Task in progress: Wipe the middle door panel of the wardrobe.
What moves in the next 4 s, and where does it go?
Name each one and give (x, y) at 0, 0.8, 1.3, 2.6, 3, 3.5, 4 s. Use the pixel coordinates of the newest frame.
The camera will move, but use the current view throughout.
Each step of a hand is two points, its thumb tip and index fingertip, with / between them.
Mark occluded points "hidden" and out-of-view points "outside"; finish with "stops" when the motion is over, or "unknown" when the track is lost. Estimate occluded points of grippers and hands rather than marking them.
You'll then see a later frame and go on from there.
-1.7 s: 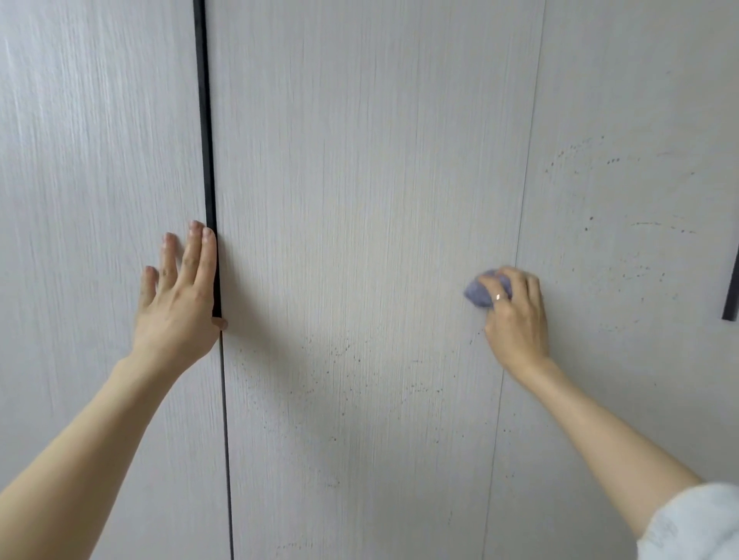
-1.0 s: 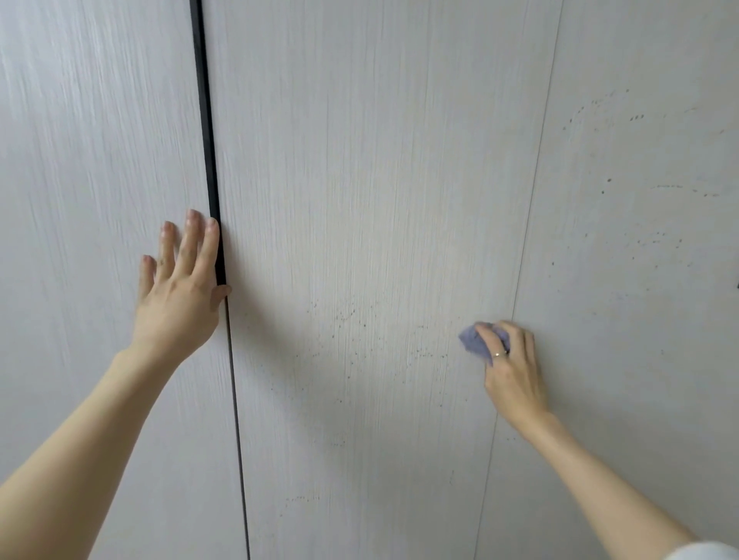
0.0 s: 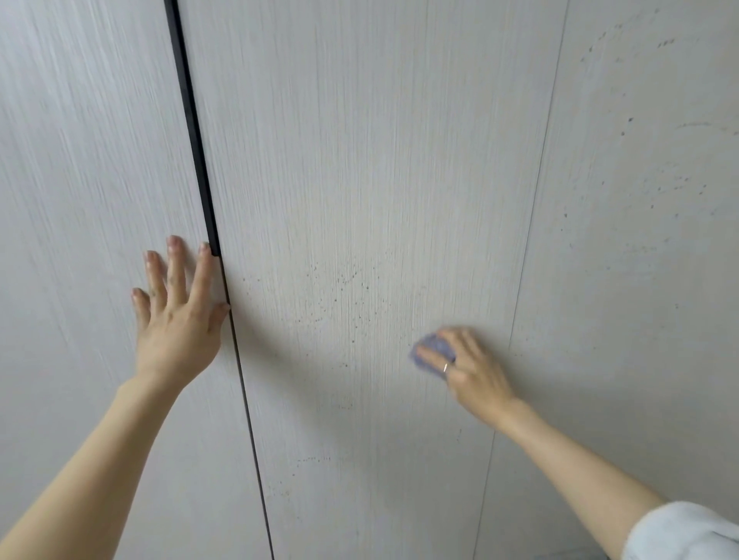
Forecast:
purple cleaning cloth: (433, 353) (424, 242) (401, 228) (256, 366) (240, 306) (279, 302) (334, 362)
left hand: (221, 304)/(202, 247) (218, 305)/(199, 249) (220, 302)/(191, 246) (217, 313)/(202, 254) (216, 329)/(200, 267) (221, 348)/(201, 289) (218, 344)/(194, 289)
right hand: (443, 364)/(419, 345) (428, 257)/(416, 221) (406, 245)/(394, 207) (251, 349)/(260, 353) (243, 290)/(239, 291) (301, 307)/(276, 286) (350, 360)/(327, 347)

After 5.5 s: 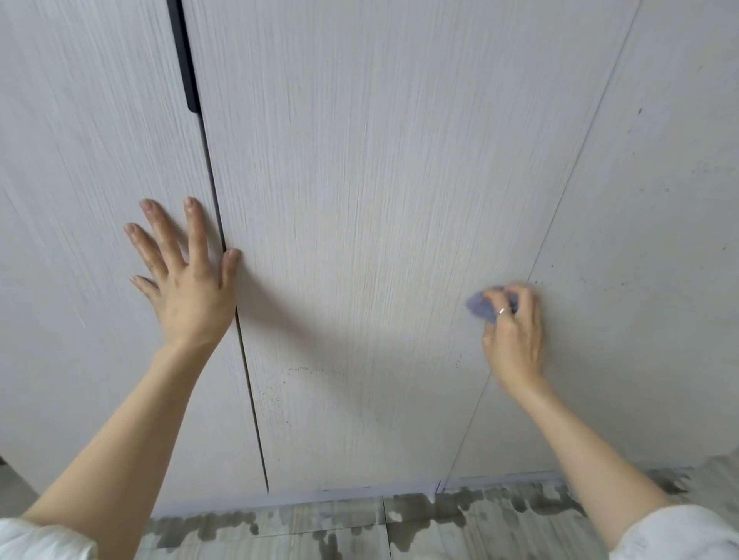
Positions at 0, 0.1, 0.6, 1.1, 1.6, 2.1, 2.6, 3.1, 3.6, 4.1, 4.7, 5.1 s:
purple cleaning cloth: (491, 304) (515, 273) (476, 300) (482, 345) (462, 381) (418, 395) (393, 403) (356, 386) (331, 383) (291, 390) (268, 416) (258, 403)
left hand: (234, 248)/(190, 200) (235, 264)/(193, 218) (232, 274)/(193, 234) (231, 277)/(195, 237) (231, 278)/(197, 238) (231, 277)/(195, 239) (232, 278)/(202, 246) (227, 316)/(210, 279) (237, 358)/(221, 325) (237, 387)/(228, 354) (207, 407)/(221, 364) (215, 405)/(220, 366)
right hand: (500, 333)/(487, 302) (516, 300)/(510, 268) (478, 315)/(471, 287) (488, 366)/(477, 339) (462, 396)/(467, 379) (431, 412)/(414, 391) (406, 408)/(390, 399) (355, 394)/(351, 372) (333, 376)/(321, 371) (298, 382)/(283, 375) (270, 409)/(263, 404) (257, 401)/(255, 395)

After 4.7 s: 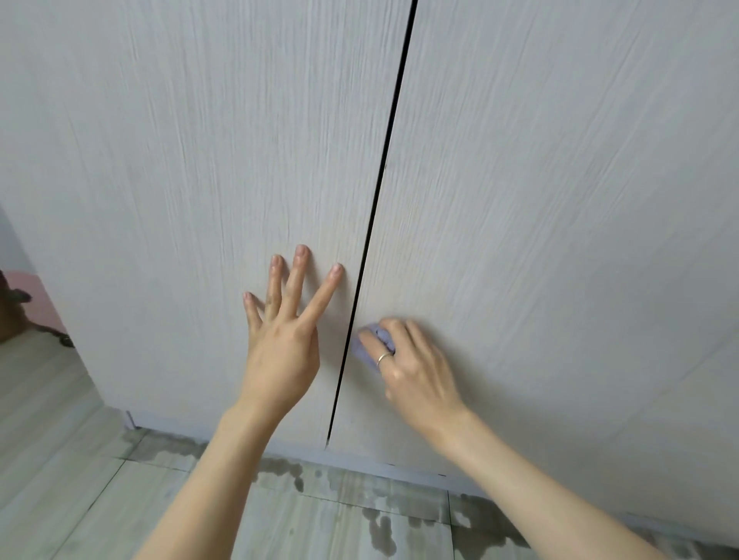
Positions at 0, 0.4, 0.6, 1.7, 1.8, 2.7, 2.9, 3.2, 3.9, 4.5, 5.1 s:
purple cleaning cloth: (373, 346) (361, 327) (363, 365) (461, 361) (479, 335) (540, 397) (594, 368) (578, 425) (643, 379) (604, 424) (562, 453)
left hand: (297, 317)/(330, 262) (306, 317)/(327, 264) (313, 314)/(327, 264) (347, 310)/(323, 261) (357, 311)/(324, 262) (419, 341)/(326, 268) (421, 351)/(329, 276) (412, 349)/(326, 279) (419, 351)/(331, 280) (413, 348)/(332, 285) (420, 347)/(331, 286)
right hand: (379, 336)/(367, 330) (362, 323)/(357, 317) (369, 356)/(362, 366) (469, 360)/(449, 344) (488, 341)/(469, 315) (539, 417)/(534, 386) (584, 376)/(598, 354) (582, 451)/(572, 421) (629, 381)/(642, 363) (599, 449)/(593, 417) (561, 467)/(565, 444)

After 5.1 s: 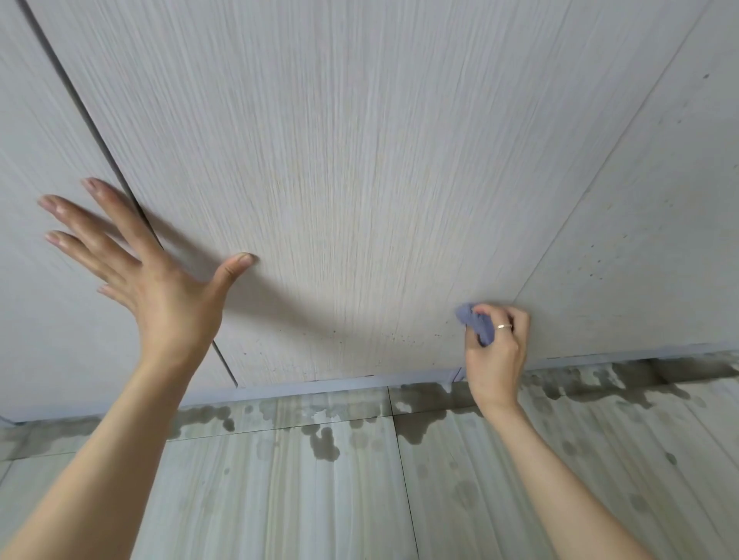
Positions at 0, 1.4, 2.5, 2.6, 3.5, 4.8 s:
purple cleaning cloth: (476, 322) (383, 368) (321, 333) (319, 364) (243, 285) (236, 384)
left hand: (259, 242)/(101, 185) (242, 289)/(149, 247) (226, 307)/(153, 251) (224, 310)/(153, 252) (190, 343)/(150, 273) (156, 358)/(139, 302)
right hand: (477, 336)/(477, 312) (409, 387)/(386, 371) (309, 342)/(306, 323) (323, 380)/(307, 361) (259, 293)/(227, 261) (244, 373)/(241, 384)

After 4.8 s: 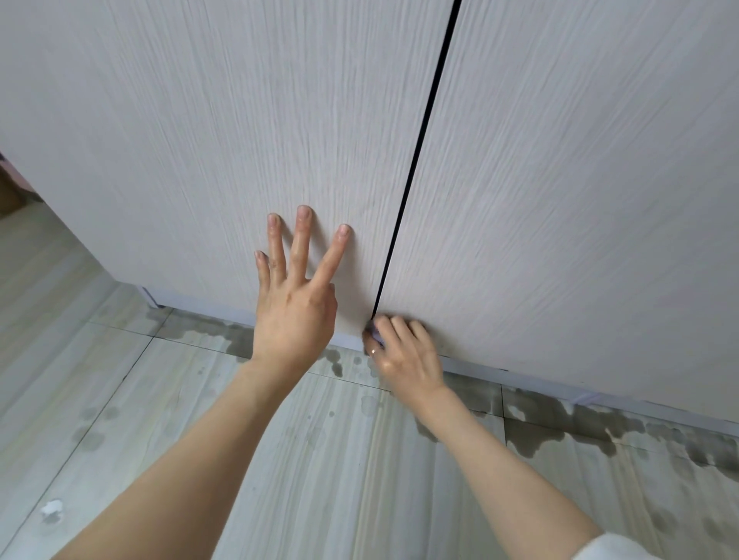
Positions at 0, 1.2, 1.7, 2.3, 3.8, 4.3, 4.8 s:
purple cleaning cloth: (375, 335) (450, 342) (605, 380) (596, 401) (382, 339) (368, 374) (341, 356)
left hand: (317, 285)/(335, 222) (415, 281)/(334, 223) (441, 278)/(335, 227) (417, 266)/(336, 225) (334, 333)/(340, 336) (351, 361)/(361, 340) (320, 331)/(341, 309)
right hand: (389, 327)/(378, 336) (445, 361)/(452, 375) (595, 411)/(592, 408) (594, 398)/(610, 395) (378, 328)/(374, 322) (353, 389)/(379, 361) (332, 359)/(345, 331)

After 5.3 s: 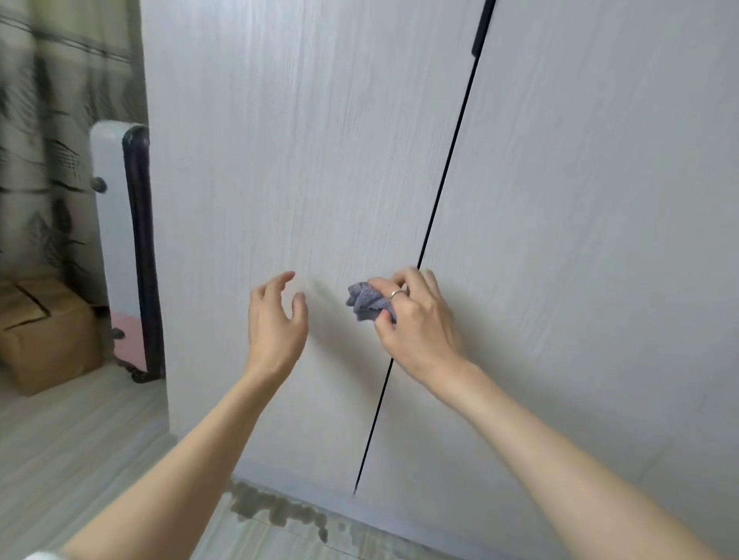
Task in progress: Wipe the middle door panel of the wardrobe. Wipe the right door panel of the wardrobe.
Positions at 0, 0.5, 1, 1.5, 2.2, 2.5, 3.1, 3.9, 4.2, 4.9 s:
purple cleaning cloth: (372, 301) (364, 262) (338, 403) (335, 451) (336, 449) (363, 490) (640, 268) hidden hidden hidden
left hand: (297, 292)/(292, 268) (279, 269)/(280, 220) (254, 346)/(267, 301) (227, 371)/(254, 325) (246, 418)/(262, 362) (274, 446)/(282, 423) (534, 234)/(528, 243) unknown
right hand: (389, 307)/(375, 283) (367, 260)/(354, 245) (338, 402)/(329, 395) (328, 456)/(328, 451) (352, 490)/(349, 483) (370, 489)/(368, 474) (629, 236)/(600, 249) unknown

